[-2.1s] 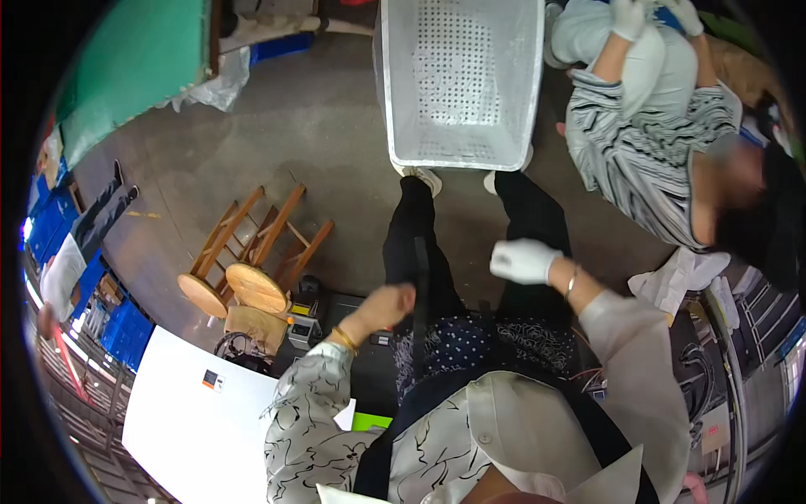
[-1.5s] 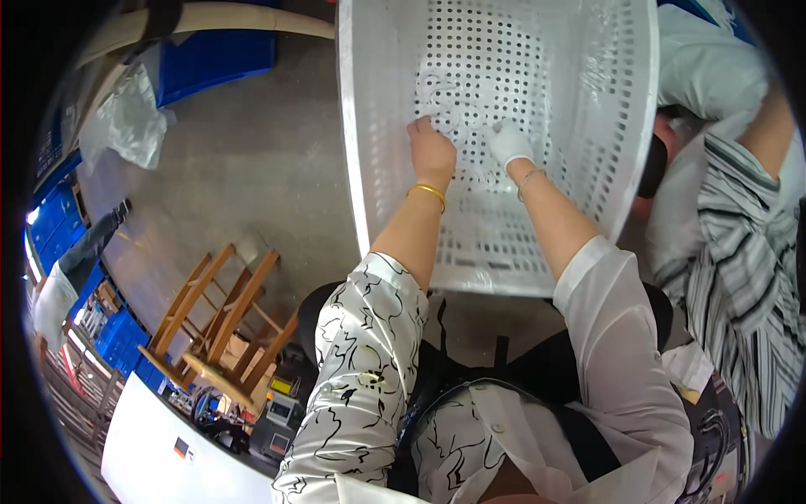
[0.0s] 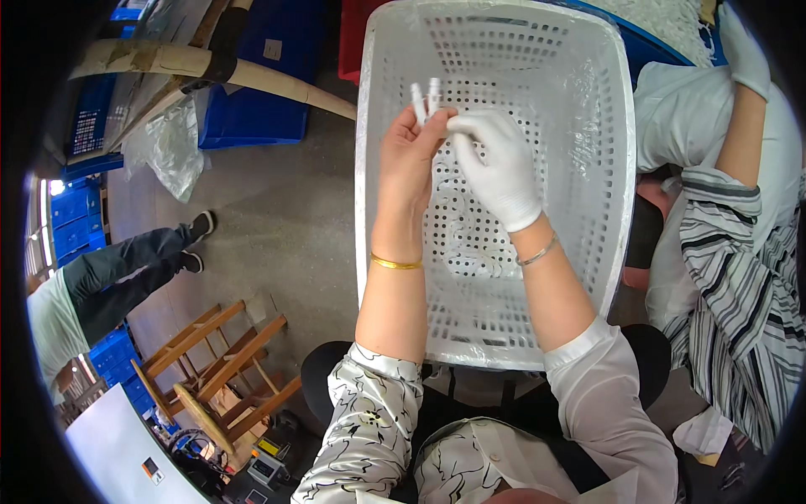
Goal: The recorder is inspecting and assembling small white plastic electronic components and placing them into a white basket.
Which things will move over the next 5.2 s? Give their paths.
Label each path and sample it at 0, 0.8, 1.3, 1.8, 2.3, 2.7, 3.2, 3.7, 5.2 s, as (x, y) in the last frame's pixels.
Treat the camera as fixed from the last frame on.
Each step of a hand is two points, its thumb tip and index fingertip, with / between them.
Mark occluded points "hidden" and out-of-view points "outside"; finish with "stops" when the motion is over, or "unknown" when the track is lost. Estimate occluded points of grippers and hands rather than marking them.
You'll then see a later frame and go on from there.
bunch of white curved plastic parts: (427, 103) (403, 89) (366, 112) (384, 113) (390, 128) (356, 171) (414, 164) (388, 183) (381, 187)
left hand: (437, 110)/(442, 100) (414, 83)/(420, 70) (369, 76)/(389, 80) (400, 97)/(411, 101) (389, 117)/(395, 126) (357, 162)/(364, 171) (413, 156)/(424, 161) (385, 173)/(393, 183) (380, 175)/(391, 179)
right hand: (460, 132)/(461, 118) (449, 100)/(442, 85) (455, 101)/(440, 79) (438, 130)/(424, 104) (442, 117)/(423, 122) (391, 166)/(383, 162) (421, 205)/(431, 166) (395, 228)/(404, 181) (421, 175)/(401, 180)

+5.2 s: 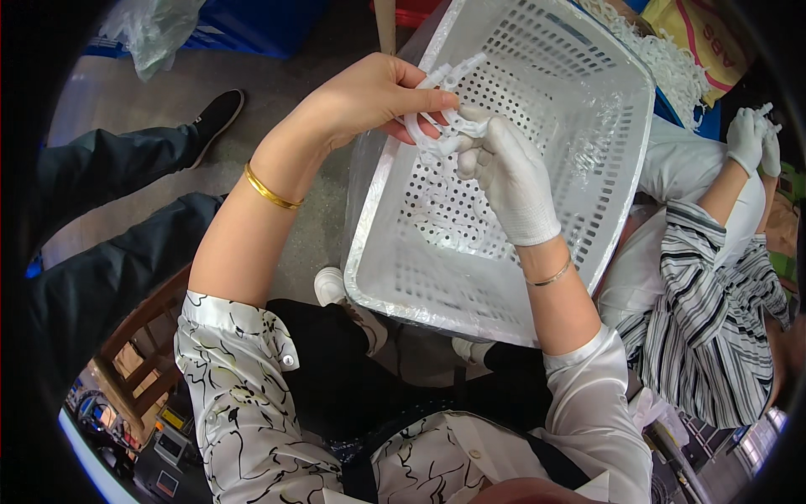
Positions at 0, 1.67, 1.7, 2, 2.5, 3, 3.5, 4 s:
bunch of white curved plastic parts: (441, 113) (442, 105) (443, 106) (458, 114) (418, 135) (433, 114) (489, 120) (478, 146)
white curved plastic part: hidden hidden hidden hidden hidden (510, 72) (567, 91) (514, 118)
left hand: (455, 99)/(449, 111) (470, 99)/(466, 90) (470, 101)/(467, 91) (479, 109)/(477, 102) (432, 125)/(426, 130) (450, 105)/(444, 117) (519, 116)/(503, 118) (501, 142)/(483, 150)
right hand: (502, 117)/(460, 116) (524, 117)/(493, 110) (523, 118)/(493, 111) (492, 121)/(471, 133) (434, 166)/(450, 169) (514, 86)/(500, 103) (579, 115)/(519, 105) (543, 159)/(515, 145)

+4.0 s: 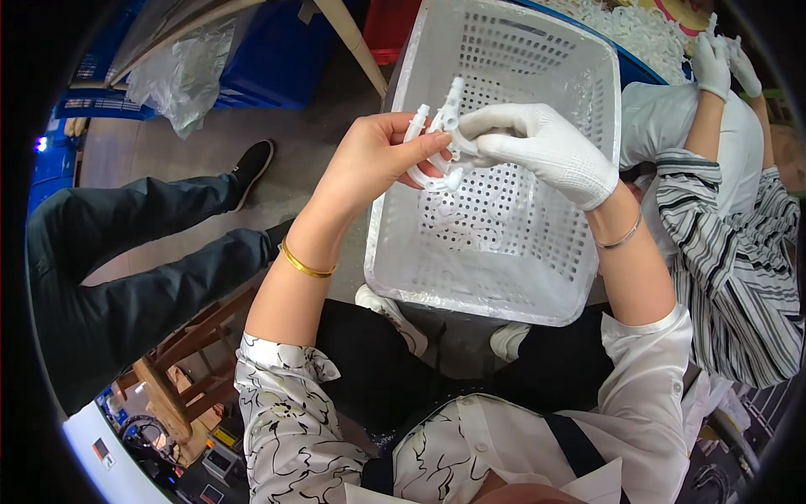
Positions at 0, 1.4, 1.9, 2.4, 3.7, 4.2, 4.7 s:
bunch of white curved plastic parts: (435, 145) (417, 141) (409, 127) (429, 97) (430, 105) (445, 107) (449, 129)
left hand: (450, 137)/(446, 148) (424, 131)/(430, 136) (424, 115)/(418, 127) (439, 92)/(436, 98) (437, 109)/(435, 104) (449, 106)/(447, 103) (456, 127)/(455, 132)
right hand: (480, 139)/(466, 137) (465, 140)/(445, 138) (471, 110)/(469, 109) (436, 136)/(444, 135) (455, 143)/(465, 137) (491, 131)/(495, 131) (504, 121)/(496, 107)

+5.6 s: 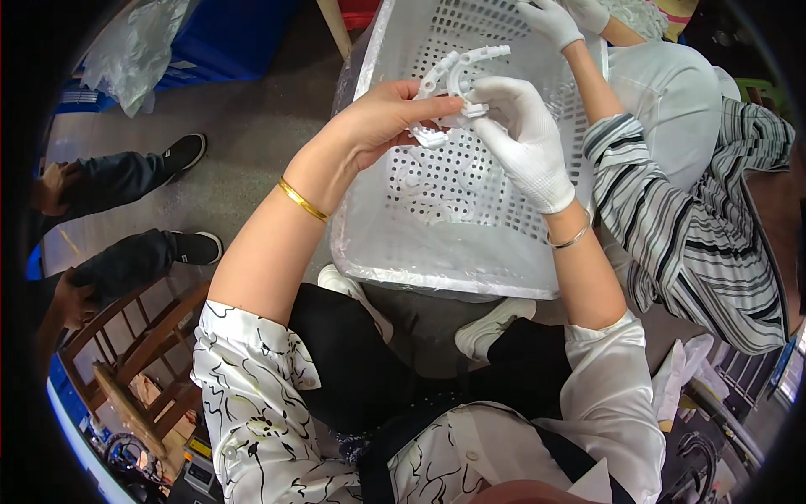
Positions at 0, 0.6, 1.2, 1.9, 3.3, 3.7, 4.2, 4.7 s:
bunch of white curved plastic parts: (438, 98) (433, 95) (411, 71) (424, 64) (425, 70) (423, 65) (426, 69) (425, 76)
white curved plastic part: hidden hidden hidden hidden hidden (482, 65) (470, 51) (461, 45)
left hand: (459, 102)/(453, 111) (450, 91)/(457, 97) (427, 66)/(433, 66) (448, 67)/(451, 71) (437, 77)/(432, 75) (439, 73)/(438, 73) (451, 81)/(437, 72) (452, 80)/(448, 67)
right hand: (476, 122)/(476, 91) (463, 114)/(469, 83) (412, 136)/(419, 137) (479, 86)/(483, 63) (430, 166)/(444, 164) (490, 80)/(492, 74) (463, 58)/(459, 51) (464, 68)/(454, 73)

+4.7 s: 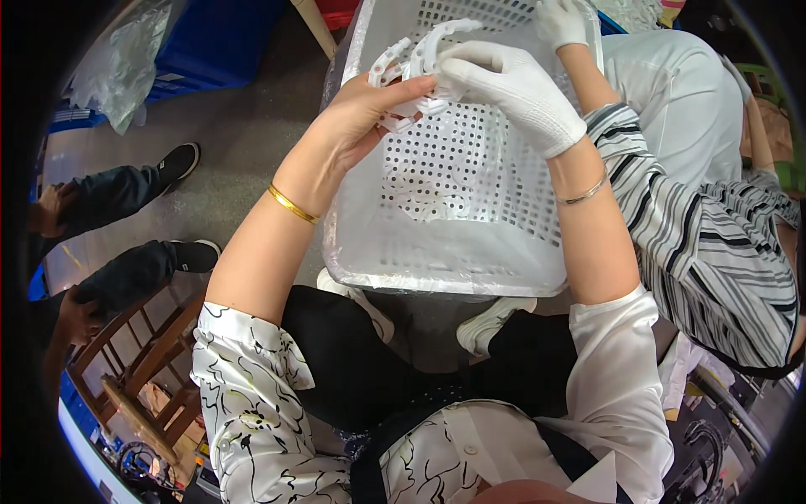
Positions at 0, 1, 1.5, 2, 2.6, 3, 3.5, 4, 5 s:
bunch of white curved plastic parts: (408, 78) (407, 85) (404, 89) (409, 92) (388, 61) (375, 67) (391, 72) (421, 81) (429, 87)
white curved plastic part: (443, 44) (660, 17) (698, 43) hidden hidden hidden hidden hidden hidden
white curved plastic part: hidden hidden hidden hidden hidden hidden hidden (509, 56) (452, 67)
left hand: (435, 81)/(432, 67) (418, 90)/(414, 79) (417, 95)/(413, 82) (421, 96)/(422, 89) (400, 65)/(397, 57) (390, 63)/(399, 64) (405, 61)/(410, 60) (441, 85)/(435, 81) (453, 91)/(446, 80)
right hand: (447, 68)/(438, 73) (647, 38)/(634, 27) (688, 57)/(677, 45) outside (453, 110)/(450, 102) (467, 144)/(471, 144) (460, 176)/(467, 174) (527, 71)/(505, 70) (471, 92)/(467, 87)

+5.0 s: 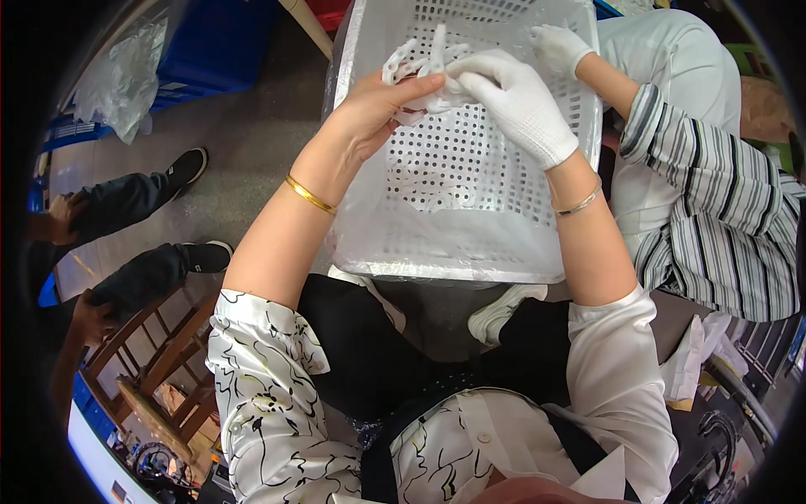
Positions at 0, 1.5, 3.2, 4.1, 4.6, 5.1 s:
bunch of white curved plastic parts: (419, 78) (367, 76) (340, 38) (415, 77) (405, 71) (348, 72)
left hand: (442, 80)/(436, 70) (378, 71)/(379, 66) (344, 30)/(351, 21) (443, 88)/(428, 66) (423, 74)/(414, 58) (364, 65)/(363, 61)
right hand: (459, 79)/(457, 76) (432, 121)/(430, 117) (420, 6)/(403, 29) (433, 51)/(437, 61) (469, 71)/(452, 88) (427, 105)/(429, 102)

